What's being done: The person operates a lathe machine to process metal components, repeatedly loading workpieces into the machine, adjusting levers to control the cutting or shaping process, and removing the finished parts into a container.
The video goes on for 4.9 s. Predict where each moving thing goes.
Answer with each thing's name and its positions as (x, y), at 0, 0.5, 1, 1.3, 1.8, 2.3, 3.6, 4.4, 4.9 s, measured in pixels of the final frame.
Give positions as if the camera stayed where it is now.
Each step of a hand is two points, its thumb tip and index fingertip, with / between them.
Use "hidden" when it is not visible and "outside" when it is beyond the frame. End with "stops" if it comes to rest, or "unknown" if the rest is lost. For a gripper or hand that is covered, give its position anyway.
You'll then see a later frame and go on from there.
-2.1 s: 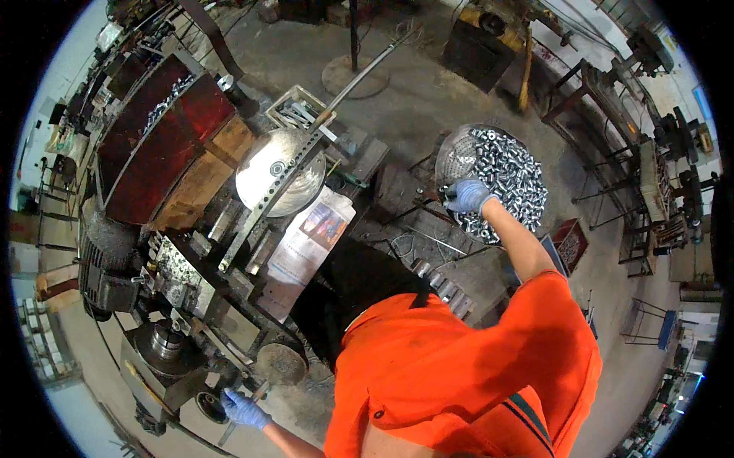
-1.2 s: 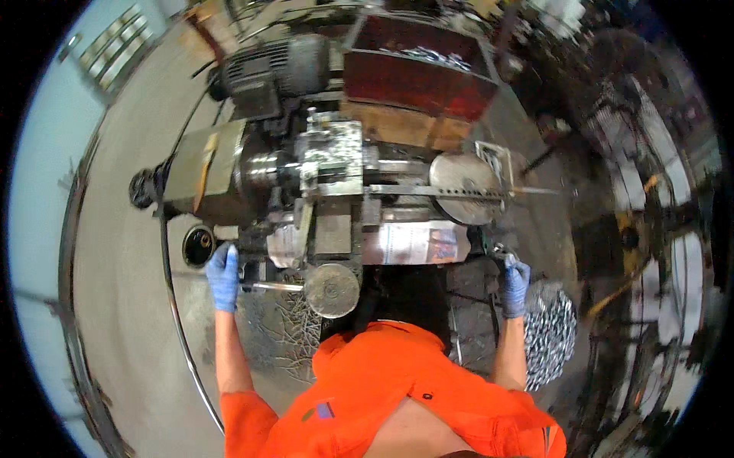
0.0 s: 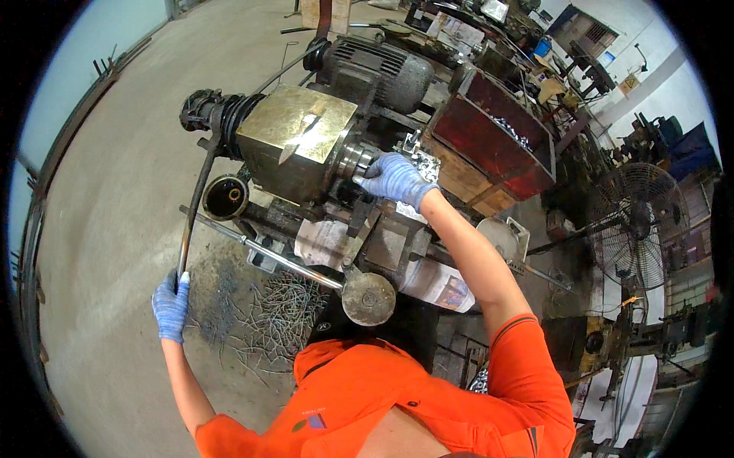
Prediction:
long curved clamping lever: (183, 258) (188, 268) (156, 250) (139, 235) (149, 216) (155, 251) stops
steel feed lever with disc and perforated link: (541, 275) (541, 275) (541, 275) (541, 275) (541, 275) (541, 275) (522, 304) (512, 321) (512, 322)
steel lathe tool carriage: (420, 169) (420, 169) (420, 169) (420, 169) (420, 169) (420, 169) (405, 179) stops
small metal workpiece: hidden hidden hidden hidden (478, 215) (508, 258) hidden (527, 368) (527, 368)
left hand: (185, 275)/(177, 274) (186, 282)/(174, 277) (151, 288)/(145, 284) (129, 266)/(125, 260) (140, 236)/(138, 234) (218, 243)/(215, 241) (205, 210)/(209, 221) (212, 214)/(212, 218) (211, 214)/(212, 217)
right hand: (358, 184)/(371, 181) (349, 149)/(366, 161) (351, 154)/(365, 157) (355, 153)/(366, 157) (474, 215)/(475, 215) (507, 257)/(508, 258) (523, 313)/(530, 317) (519, 378)/(524, 381) (518, 375)/(524, 381)

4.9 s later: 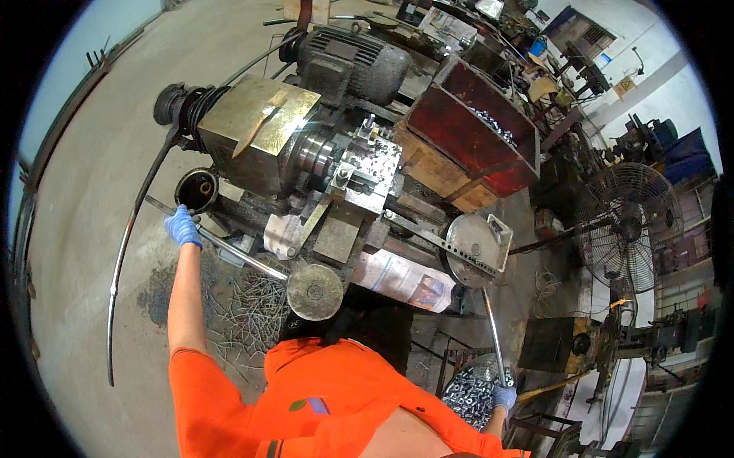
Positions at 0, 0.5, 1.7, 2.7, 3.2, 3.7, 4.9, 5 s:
right hand: (498, 383)/(505, 389) (496, 386)/(503, 391) (493, 390)/(500, 394) (489, 390)/(501, 395) (489, 391)/(498, 398) (489, 392)/(499, 398) (486, 393)/(491, 402) (486, 393)/(490, 402)

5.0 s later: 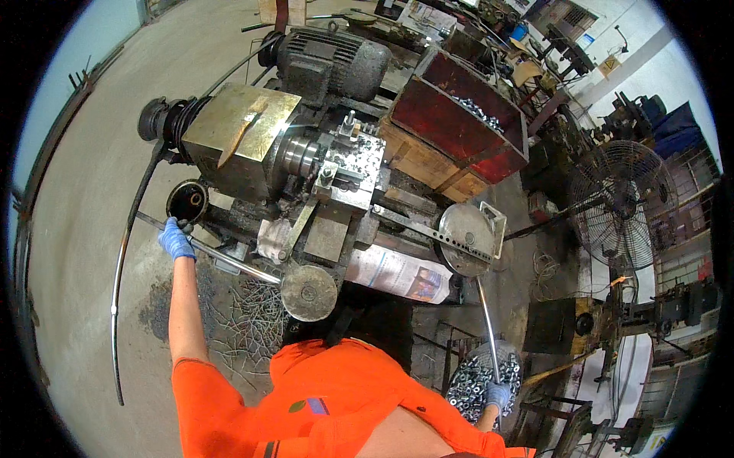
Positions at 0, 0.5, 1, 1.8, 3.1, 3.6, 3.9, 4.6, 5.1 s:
long curved clamping lever: (122, 254) (122, 254) (122, 254) (122, 254) (118, 261) (140, 256) (149, 261) (151, 223) (151, 223)
steel feed lever with disc and perforated link: (487, 319) (488, 319) (505, 298) (531, 271) stops
small metal workpiece: hidden hidden (310, 166) (310, 166) (311, 154) (324, 160) (324, 158) (470, 86) hidden
small metal workpiece: hidden hidden hidden (487, 309) hidden hidden hidden hidden (433, 289)
left hand: (173, 216)/(175, 217) (172, 217)/(174, 217) (171, 219)/(176, 221) (214, 251)/(209, 251) (116, 243)/(117, 248) (145, 260)/(141, 273) (157, 268)/(148, 276) (175, 199)/(161, 180) (231, 163)/(226, 149)
right hand: (492, 382)/(497, 389) (490, 375)/(496, 378) (514, 308)/(520, 313) (481, 306)/(493, 306) (294, 168)/(310, 158) (294, 172)/(323, 170) (294, 171)/(319, 168) (434, 107)/(455, 93) (421, 285)/(428, 274)

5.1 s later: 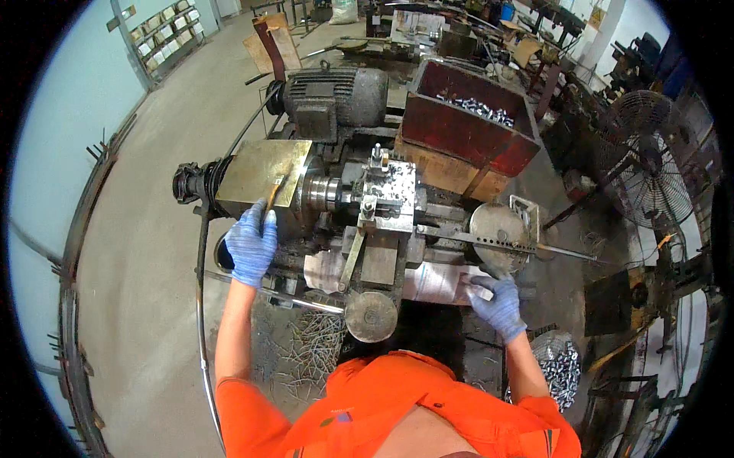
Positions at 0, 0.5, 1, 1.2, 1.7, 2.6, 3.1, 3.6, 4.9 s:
wooden-handled brush: (275, 192) (347, 206) (278, 182) (271, 174) (270, 184) stops
small metal workpiece: (482, 292) (485, 296) (518, 304) (529, 313) hidden hidden hidden hidden (414, 312)
small metal workpiece: hidden hidden hidden hidden hidden hidden hidden (553, 352) (398, 282)
left hand: (272, 214)/(264, 203) (336, 225)/(337, 214) (269, 203)/(262, 189) (259, 204)/(249, 188) (283, 265)/(272, 268) (284, 263)/(278, 263) (283, 264)/(278, 262) (281, 253)/(279, 249) (387, 278)/(393, 258)
right hand: (470, 290)/(475, 279) (477, 295)/(481, 287) (506, 299)/(512, 296) (522, 308)/(527, 310) (538, 367)/(546, 377) (535, 370)/(541, 376) (535, 372)/(541, 376) (544, 348)/(548, 355) (395, 319)/(393, 300)

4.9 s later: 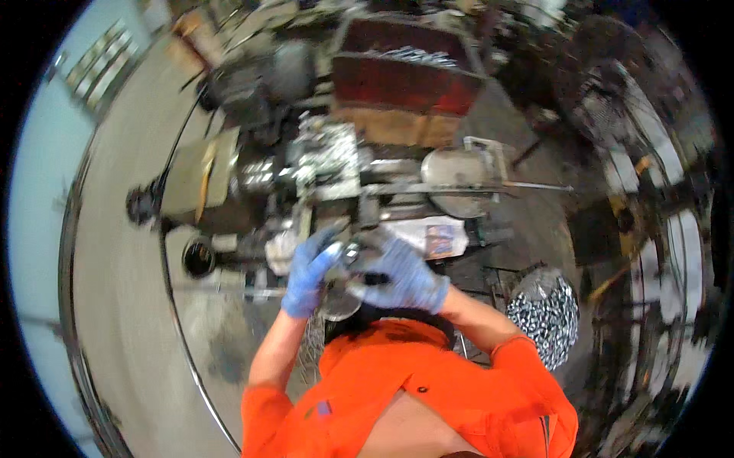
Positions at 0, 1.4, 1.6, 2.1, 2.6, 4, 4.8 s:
long curved clamping lever: (174, 321) (188, 341) (187, 343) (190, 352) (154, 334) (165, 337) (165, 337)
steel feed lever with disc and perforated link: (530, 185) (530, 185) (530, 185) (530, 185) (530, 185) (531, 186) (531, 218)
steel lathe tool carriage: (328, 160) (328, 160) (328, 160) (328, 160) (328, 160) (345, 152) (347, 154)
wooden-handled brush: (205, 180) (205, 180) (205, 180) (205, 180) (205, 180) (210, 175) (286, 208)
small metal workpiece: (374, 278) (275, 185) stops
small metal workpiece: (350, 251) hidden hidden hidden hidden (549, 187) (546, 233)
left hand: (336, 249)/(342, 226) (179, 345)/(180, 340) (181, 350)/(182, 346) (205, 371)/(199, 373) (157, 360)/(151, 353) (209, 202)/(188, 188) (276, 226)/(271, 218)
right hand: (355, 290)/(348, 271) (280, 196)/(299, 184) (280, 197)/(293, 182) (280, 198)/(294, 181) (282, 195)/(293, 182) (536, 197)/(546, 184) (538, 233)/(549, 230)

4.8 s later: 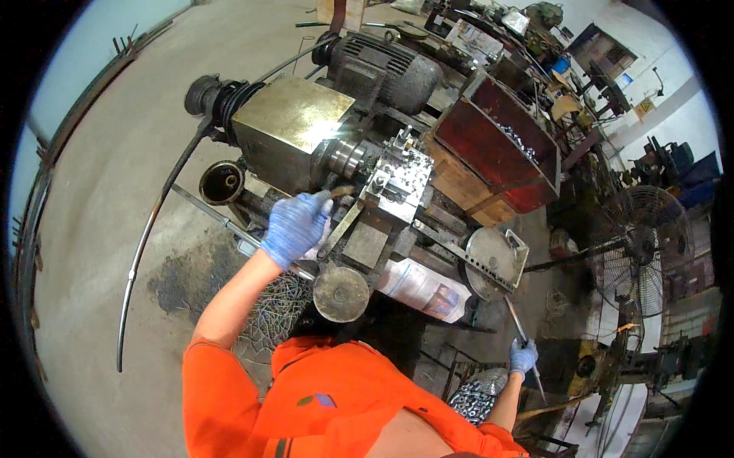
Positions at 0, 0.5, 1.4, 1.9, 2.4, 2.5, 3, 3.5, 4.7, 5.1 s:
steel feed lever with disc and perforated link: (517, 324) (509, 339) (504, 346) stops
wooden-handled brush: (333, 194) (296, 126) stops
left hand: (328, 204)/(326, 195) (265, 154)/(262, 138) (210, 199)/(214, 211) (211, 200)/(214, 207) stops
right hand: (516, 340)/(527, 342) (509, 381)/(516, 384) (502, 403)/(508, 408) (502, 403)/(507, 407) (503, 403)/(507, 409) (502, 404)/(506, 409) (498, 407)/(505, 411) (499, 407)/(504, 413) stops

